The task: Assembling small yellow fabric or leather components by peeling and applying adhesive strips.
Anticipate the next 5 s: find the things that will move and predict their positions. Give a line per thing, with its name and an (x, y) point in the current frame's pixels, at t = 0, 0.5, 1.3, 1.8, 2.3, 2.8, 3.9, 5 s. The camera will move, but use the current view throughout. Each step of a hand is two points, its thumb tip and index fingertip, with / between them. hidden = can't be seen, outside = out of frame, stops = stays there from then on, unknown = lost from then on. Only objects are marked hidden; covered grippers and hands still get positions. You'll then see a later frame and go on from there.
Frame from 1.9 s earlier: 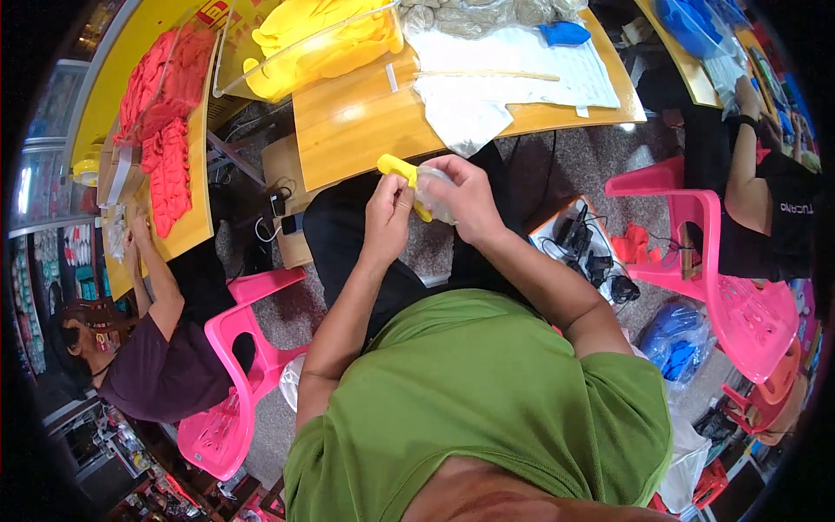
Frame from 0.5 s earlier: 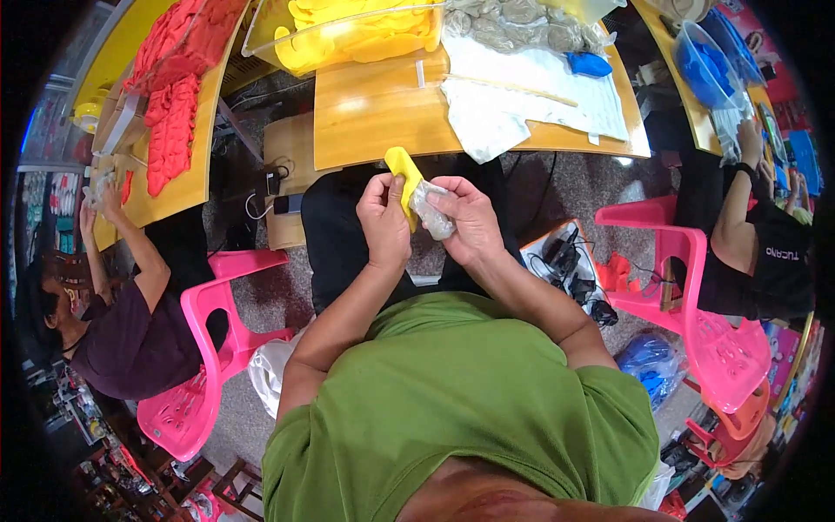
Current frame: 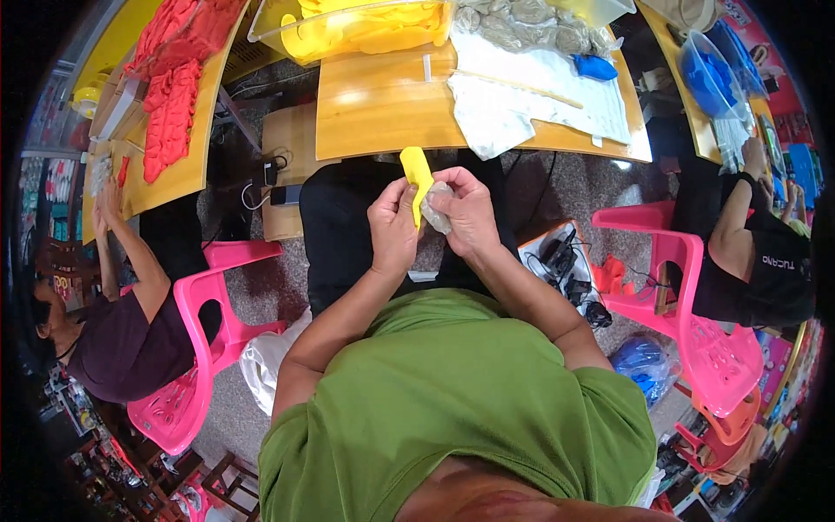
yellow banana-shaped rubber shell: (420, 177) (410, 188) (418, 197) (413, 183) (401, 196) (408, 184) (413, 199) (420, 207)
small clear bag of grey filling: (438, 207) (435, 213) (445, 225) (434, 222) (426, 226) (421, 228) (420, 245) (418, 248)
left hand: (411, 183)/(423, 181) (413, 190)/(418, 183) (425, 203)/(410, 184) (422, 203)/(413, 200) (416, 209)/(418, 215) (410, 209)/(416, 204) (408, 207)/(412, 222) (416, 211)/(416, 215)
right hand: (428, 195)/(437, 183) (432, 193)/(431, 189) (428, 198)/(421, 189) (429, 198)/(432, 189) (430, 205)/(425, 197) (433, 206)/(434, 198) (426, 220)/(432, 215) (425, 226)/(429, 223)

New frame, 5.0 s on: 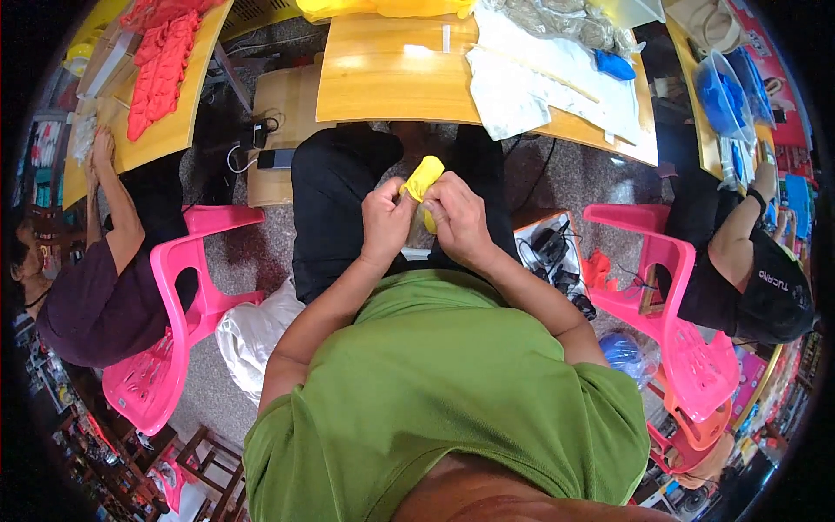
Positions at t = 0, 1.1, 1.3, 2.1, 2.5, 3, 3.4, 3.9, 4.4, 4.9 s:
yellow banana-shaped rubber shell: (423, 181) (427, 199) (425, 204) (426, 210) (425, 210) (432, 207) (430, 207) (428, 211) (423, 202) (421, 201)
small clear bag of grey filling: (417, 224) (412, 230) (408, 232) (412, 246) (413, 242) (421, 239) (418, 242) (416, 244) (416, 241) (414, 238)
left hand: (417, 185)/(416, 189) (427, 200)/(427, 198) (426, 206)/(424, 206) (424, 212)/(418, 211) (425, 208)/(419, 207) (428, 210)/(426, 210) (426, 209)/(424, 217) (424, 213)/(419, 216) (418, 202)/(423, 209) (411, 198)/(416, 196)
right hand: (428, 201)/(432, 199) (452, 172)/(448, 164) (434, 190)/(424, 184) (423, 207)/(417, 205) (427, 200)/(419, 206) (428, 191)/(425, 195) (428, 187)/(421, 191) (422, 190)/(414, 191) (421, 195)/(422, 193) (425, 211)/(432, 213)

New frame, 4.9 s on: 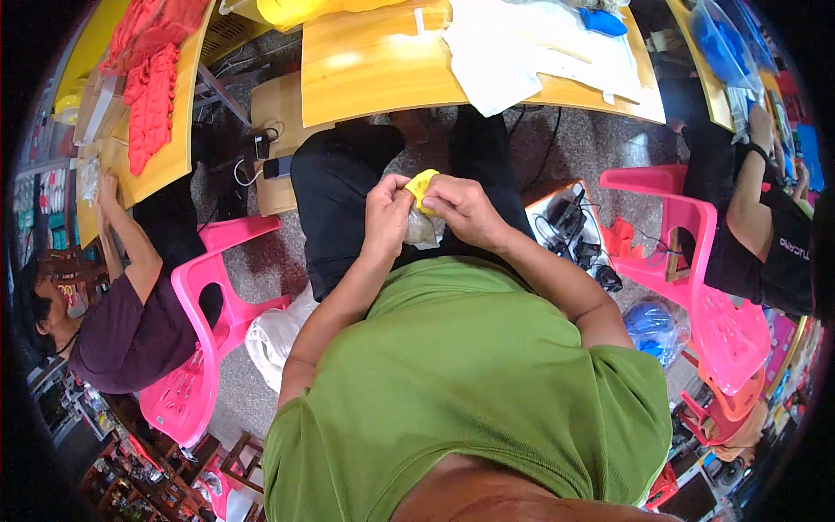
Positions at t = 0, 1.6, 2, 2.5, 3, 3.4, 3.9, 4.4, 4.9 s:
yellow banana-shaped rubber shell: (421, 189) (424, 210) (420, 206) (422, 193) (415, 190) (409, 173) (404, 160) (430, 145) (422, 158)
small clear bag of grey filling: (420, 227) (418, 240) (416, 234) (407, 215) (396, 212) (391, 198) (385, 190) (430, 188) (431, 189)
left hand: (411, 188)/(416, 185) (421, 226)/(420, 213) (411, 216)/(410, 216) (422, 220)/(414, 198) (408, 205)/(399, 202) (401, 189)/(393, 189) (388, 183)/(383, 175) (428, 200)/(421, 170) (405, 202)/(398, 197)
right hand: (425, 200)/(433, 201) (428, 228)/(431, 223) (419, 229)/(426, 224) (426, 210)/(432, 210) (418, 224)/(426, 216) (417, 203)/(424, 201) (413, 191)/(418, 190) (435, 167)/(446, 150) (434, 174)/(432, 151)

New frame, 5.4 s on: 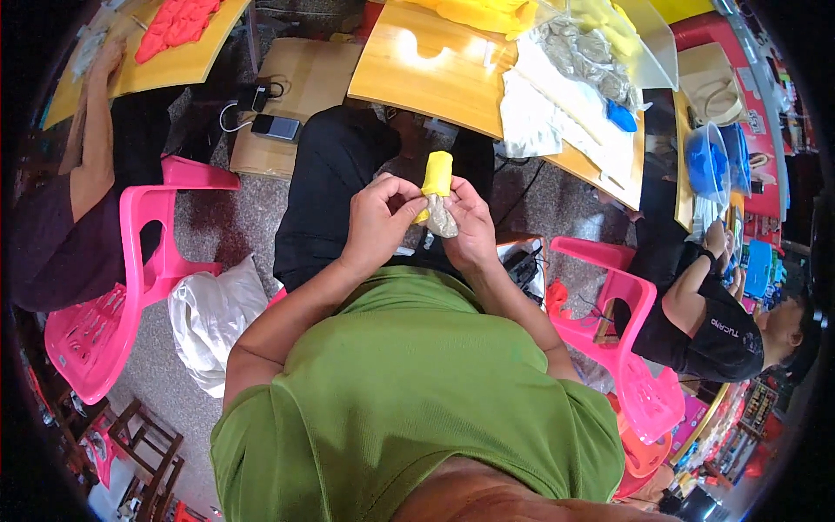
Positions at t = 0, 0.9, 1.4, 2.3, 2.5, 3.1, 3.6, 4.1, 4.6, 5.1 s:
yellow banana-shaped rubber shell: (436, 179) (426, 185) (424, 189) (421, 204) (416, 211) (405, 228) (402, 232) (410, 213) (396, 209) (382, 207)
small clear bag of grey filling: (440, 217) (427, 224) (425, 222) (421, 230) (422, 233) (431, 219) (429, 229) (430, 224) (425, 220) (404, 224)
left hand: (419, 201)/(413, 197) (415, 211)/(408, 205) (410, 214)/(408, 210) (403, 219)/(402, 215) (406, 228)/(404, 224) (411, 235)/(409, 208) (406, 230)/(403, 205) (410, 233)/(397, 231) (405, 230)/(396, 233) (397, 232)/(387, 233)
right hand: (446, 196)/(439, 179) (435, 202)/(427, 187) (436, 202)/(425, 193) (423, 247)/(418, 205) (425, 238)/(425, 222) (424, 218)/(423, 218) (415, 236)/(416, 230) (414, 227)/(424, 225) (414, 222)/(421, 214) (400, 227)/(398, 215)

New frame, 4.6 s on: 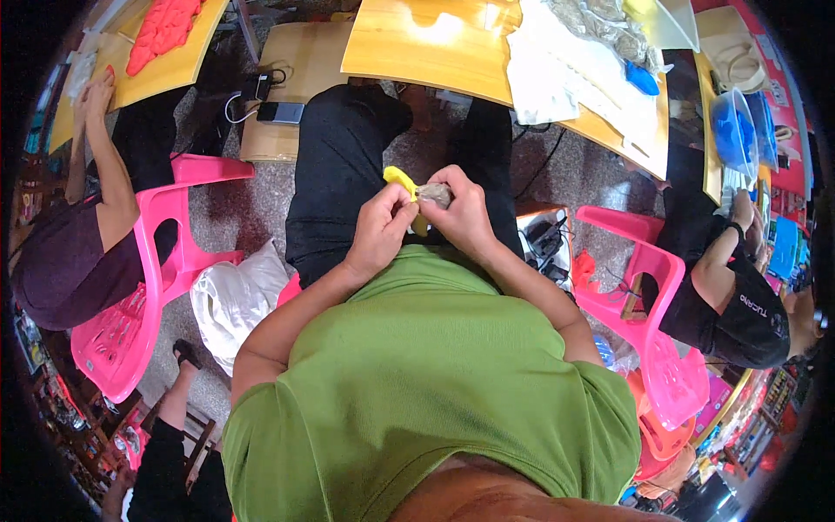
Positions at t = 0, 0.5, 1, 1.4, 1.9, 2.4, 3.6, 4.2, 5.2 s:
yellow banana-shaped rubber shell: (404, 185) (389, 184) (373, 185) (354, 189) (347, 193) (341, 192) (415, 195) (439, 203) (426, 211)
small clear bag of grey filling: (436, 194) (415, 201) (394, 201) (374, 199) (364, 193) (359, 196) (408, 190) (431, 188) (433, 194)
left hand: (415, 206)/(406, 211) (406, 210)/(397, 211) (388, 206)/(379, 209) (374, 212)/(365, 213) (361, 208)/(354, 211) (352, 209)/(346, 211) (361, 212)/(345, 203) (375, 220)/(358, 187) (420, 229)/(420, 208)
right hand: (424, 197)/(432, 189) (410, 203)/(407, 191) (397, 209)/(392, 199) (381, 203)/(384, 201) (367, 201)/(371, 197) (372, 214)/(357, 201) (436, 197)/(434, 186) (454, 209)/(450, 201) (446, 206)/(445, 191)

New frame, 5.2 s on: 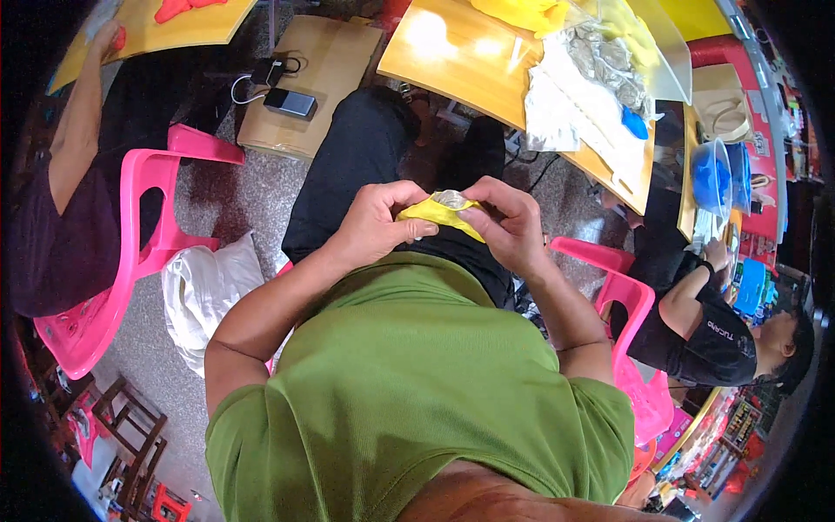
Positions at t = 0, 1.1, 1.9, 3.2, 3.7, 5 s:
yellow banana-shaped rubber shell: (441, 214) (435, 195) (419, 226) (431, 201) (407, 188) (409, 203)
small clear bag of grey filling: (450, 200) (455, 193) (415, 218) hidden (414, 167) hidden
left hand: (432, 231)/(434, 212) (415, 250)/(426, 211) (415, 225)/(423, 215) (417, 203)/(413, 180) (379, 189)/(372, 180) (409, 209)/(412, 187)
right hand: (462, 212)/(463, 198) (463, 207)/(466, 200) (437, 233)/(444, 217) (446, 209)/(456, 204) (453, 215)/(440, 161) (422, 199)/(428, 191)

